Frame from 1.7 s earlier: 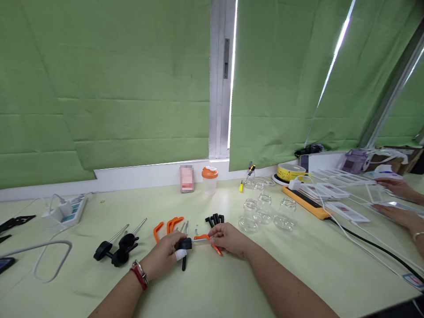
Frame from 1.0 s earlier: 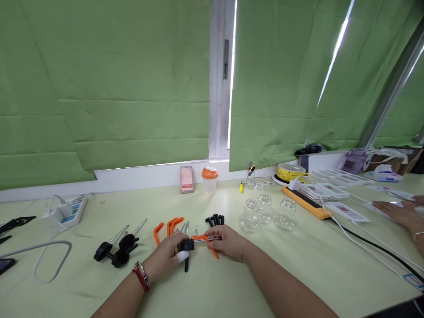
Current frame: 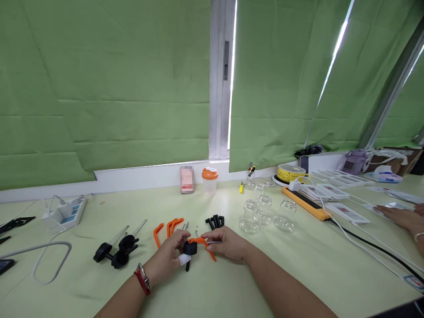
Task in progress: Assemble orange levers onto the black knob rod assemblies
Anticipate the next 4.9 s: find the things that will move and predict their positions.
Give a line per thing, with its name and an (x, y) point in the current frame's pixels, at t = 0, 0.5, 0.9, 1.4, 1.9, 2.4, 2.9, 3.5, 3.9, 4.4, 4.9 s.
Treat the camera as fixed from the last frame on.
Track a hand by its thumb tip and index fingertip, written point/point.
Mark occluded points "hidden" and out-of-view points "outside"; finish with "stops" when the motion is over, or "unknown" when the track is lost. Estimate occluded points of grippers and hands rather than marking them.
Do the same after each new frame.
orange lever: (203, 242) (201, 244) (201, 244) (201, 245) (202, 246) (201, 247) stops
left hand: (190, 256)/(192, 239) (193, 256)/(196, 238) (194, 256)/(199, 237) (195, 258)/(204, 241) (198, 255)/(200, 246) (191, 238)/(195, 247) (190, 240)/(196, 246) (190, 240)/(190, 250) (191, 240)/(190, 249) (190, 240)/(189, 249) (190, 240)/(193, 249)
right hand: (207, 249)/(199, 240) (206, 253)/(198, 241) (206, 254)/(197, 242) (206, 254)/(196, 243) (206, 254)/(197, 246) (206, 255)/(195, 246) (206, 237)/(202, 235) (193, 232)/(191, 237) (189, 238)/(191, 239) (190, 235)/(190, 237) (193, 222)/(191, 222)

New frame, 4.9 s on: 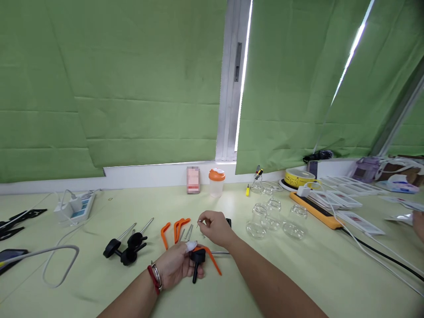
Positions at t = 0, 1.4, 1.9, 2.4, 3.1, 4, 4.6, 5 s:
orange lever: (208, 251) (211, 247) (213, 252) (217, 257) (217, 257) (200, 244) stops
small metal pin: (197, 224) (199, 235) (199, 234) (198, 234) (198, 235) (198, 235) (198, 237) (198, 239)
right hand: (201, 223)/(199, 223) (198, 229)/(198, 224) (198, 231)/(198, 223) (199, 230)/(198, 223) (199, 230)/(199, 223) (199, 232)/(197, 225) (201, 234)/(197, 229) (202, 236)/(197, 231)

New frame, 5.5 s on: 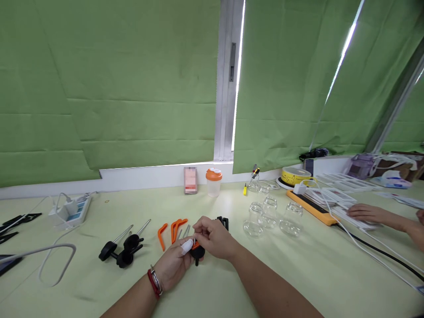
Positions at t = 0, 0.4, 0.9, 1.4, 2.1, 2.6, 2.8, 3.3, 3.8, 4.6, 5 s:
black knob with metal rod: (198, 253) (198, 254) (198, 252) (198, 252) (198, 253) (198, 254) (198, 255) (197, 257) (198, 264) (193, 248) (190, 242)
orange lever: (196, 246) (196, 246) (196, 245) (196, 244) (193, 245) (195, 248) (195, 248) hidden hidden (195, 239) (190, 233)
left hand: (195, 238)/(202, 244) (196, 240)/(204, 244) (194, 239)/(202, 243) (195, 238)/(201, 244) (199, 257)/(206, 244) (197, 253)/(204, 242) (197, 254)/(204, 240) (198, 256)/(206, 240) (205, 261)/(209, 235) (198, 260)/(199, 250) (196, 249)/(197, 239)
right hand: (198, 237)/(195, 232) (198, 238)/(194, 233) (197, 236)/(196, 232) (197, 235)/(195, 231) (198, 240)/(195, 239) (197, 242)/(191, 246) (197, 242)/(191, 247) (194, 245)/(191, 251) (192, 249)/(187, 255) (212, 214)/(208, 217) (216, 226)/(217, 228)

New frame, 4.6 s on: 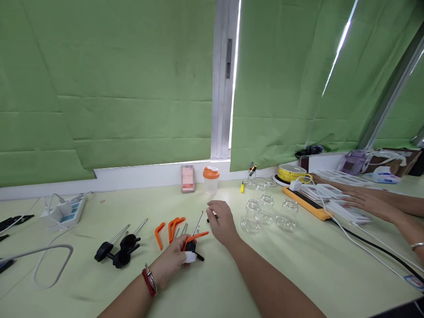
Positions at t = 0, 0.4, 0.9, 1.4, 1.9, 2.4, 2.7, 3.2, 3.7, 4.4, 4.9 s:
black knob with metal rod: (191, 246) (188, 240) (180, 235) (175, 230) (174, 230) (174, 230) (175, 230) stops
orange lever: (192, 238) (188, 231) (181, 223) (175, 220) stops
black plastic sleeve: hidden (211, 220) (209, 223) (201, 226) (198, 232) (196, 233) (196, 234) (194, 235) (194, 236) stops
left hand: (195, 258)/(196, 248) (193, 247)/(194, 238) (188, 237)/(187, 228) (183, 232)/(182, 224) (182, 232)/(182, 224) (183, 232)/(182, 224) (184, 233)/(182, 225) (186, 239)/(181, 227) stops
right hand: (209, 212)/(205, 215) (213, 224)/(214, 226) (213, 225)/(214, 227) (205, 228)/(206, 228) (203, 233)/(203, 234) (201, 235)/(202, 236) (201, 236)/(201, 237) (200, 239)/(200, 238) (199, 240)/(196, 240) (199, 241)/(194, 242) (197, 243)/(190, 241)

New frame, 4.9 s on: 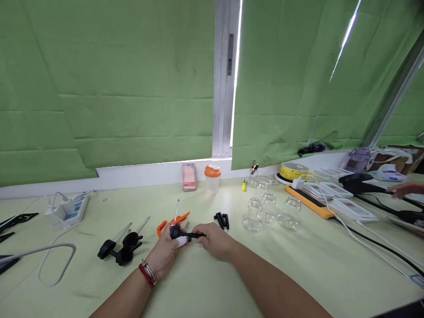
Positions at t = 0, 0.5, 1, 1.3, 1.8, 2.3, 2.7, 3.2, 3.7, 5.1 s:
black knob with metal rod: (175, 231) (174, 227) (175, 223) (176, 220) (179, 219) (180, 219) (183, 225) (184, 227) (183, 227) (181, 230)
orange lever: (178, 221) (177, 218) (172, 222) (175, 231) (180, 232) hidden hidden hidden hidden hidden
black plastic sleeve: (194, 236) (191, 235) (189, 234) (190, 235) (194, 242) (193, 246) (193, 249) (193, 250) (192, 251) (188, 249)
left hand: (188, 236)/(183, 226) (183, 233)/(173, 214) (190, 239)/(177, 216) (192, 246)/(178, 209) (192, 252)/(181, 213) unknown
right hand: (199, 241)/(192, 239) (198, 239)/(182, 233) (190, 239)/(182, 230) (191, 235)/(183, 229) (189, 236)/(183, 239) (188, 237)/(182, 240) (187, 239)/(181, 242) (187, 239)/(182, 244) (188, 238)/(181, 243) (198, 217)/(195, 223)

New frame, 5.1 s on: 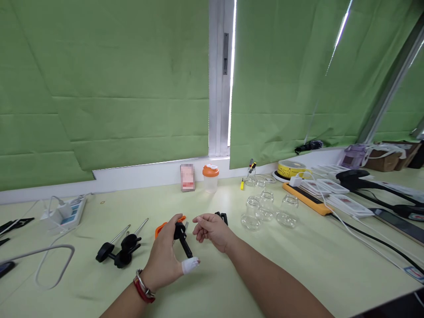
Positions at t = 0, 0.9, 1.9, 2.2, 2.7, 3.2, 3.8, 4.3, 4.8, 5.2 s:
black knob with metal rod: (180, 231) (187, 255) (187, 260) stops
small metal screw: hidden (199, 235) (199, 230) (192, 234) (189, 245) hidden hidden hidden hidden hidden
left hand: (194, 255)/(183, 216) (182, 235)/(194, 236) (187, 239)/(194, 243) (187, 240)/(193, 245) (187, 238)/(195, 245) (189, 239)/(193, 247) stops
right hand: (196, 218)/(193, 223) (202, 234)/(199, 237) (203, 234)/(200, 234) (194, 236)/(192, 235) (191, 247)/(190, 244) (189, 254)/(187, 247) (190, 256)/(188, 247) stops

